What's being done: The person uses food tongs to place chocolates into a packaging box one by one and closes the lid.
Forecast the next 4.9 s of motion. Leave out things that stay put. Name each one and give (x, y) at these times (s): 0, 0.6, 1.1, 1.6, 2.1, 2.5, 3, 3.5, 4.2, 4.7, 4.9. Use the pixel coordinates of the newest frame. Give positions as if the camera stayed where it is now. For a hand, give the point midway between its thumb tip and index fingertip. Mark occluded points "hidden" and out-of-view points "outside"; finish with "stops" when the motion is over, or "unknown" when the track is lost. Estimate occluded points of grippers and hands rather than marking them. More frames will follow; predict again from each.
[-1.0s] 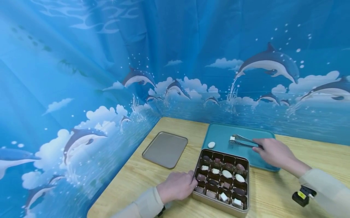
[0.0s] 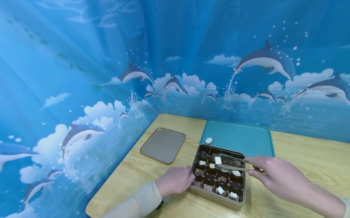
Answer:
metal food tongs: (242, 165) (233, 182) (230, 169) (232, 147) (226, 142) (226, 139) (222, 140) (223, 139) (230, 141) (231, 160) (225, 170)
square white chocolate: (218, 160) (208, 180) (210, 188) stops
oval white chocolate: (209, 140) (209, 140) (209, 140) (209, 140) (209, 140) (209, 140) (209, 140) (209, 141) (213, 139) (210, 158) (204, 169)
right hand: (246, 167) (235, 183) (235, 170) (234, 148) (226, 141) (226, 139) (223, 141) (224, 141) (232, 142) (234, 161) (228, 170)

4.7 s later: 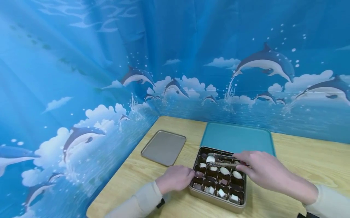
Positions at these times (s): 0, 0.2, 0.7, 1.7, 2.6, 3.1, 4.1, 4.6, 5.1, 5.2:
metal food tongs: (231, 162) (225, 173) (214, 182) (258, 158) (269, 156) (266, 154) (273, 159) (279, 161) stops
oval white chocolate: (211, 160) (205, 171) (198, 182) (198, 186) stops
square metal box lid: (164, 148) (164, 148) (164, 148) (164, 148) (164, 148) (164, 148) (164, 148) (166, 145) (177, 136) (178, 136)
left hand: (191, 177) (190, 176) (191, 177) (191, 176) (191, 177) (191, 177) (169, 168) (172, 160) (169, 138) (169, 136)
right hand: (234, 163) (228, 172) (220, 182) (258, 159) (271, 157) (270, 159) (262, 163) (260, 165) (253, 163) (251, 162)

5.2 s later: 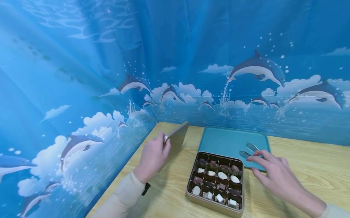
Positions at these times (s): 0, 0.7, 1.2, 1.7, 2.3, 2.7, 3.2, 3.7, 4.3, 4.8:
square metal box lid: (175, 140) (194, 144) (216, 169) (223, 168) (221, 179) (219, 179) stops
left hand: (167, 141) (168, 134) (187, 146) (194, 150) (202, 161) (201, 160) (198, 161) (198, 162) (197, 154) (197, 156)
right hand: (248, 165) (235, 156) (239, 162) (246, 174) (243, 192) (243, 191) (241, 183) (240, 181) (237, 182) (235, 167)

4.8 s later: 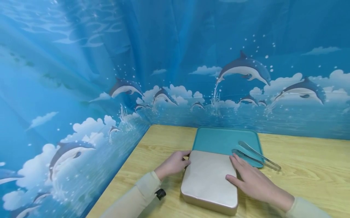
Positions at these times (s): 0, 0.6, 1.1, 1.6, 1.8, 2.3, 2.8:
left hand: (191, 156) (193, 155) (193, 155) (193, 154) (191, 155) (193, 180) (193, 183)
right hand: (227, 165) (226, 163) (226, 163) (227, 164) (228, 165) (226, 194) (225, 194)

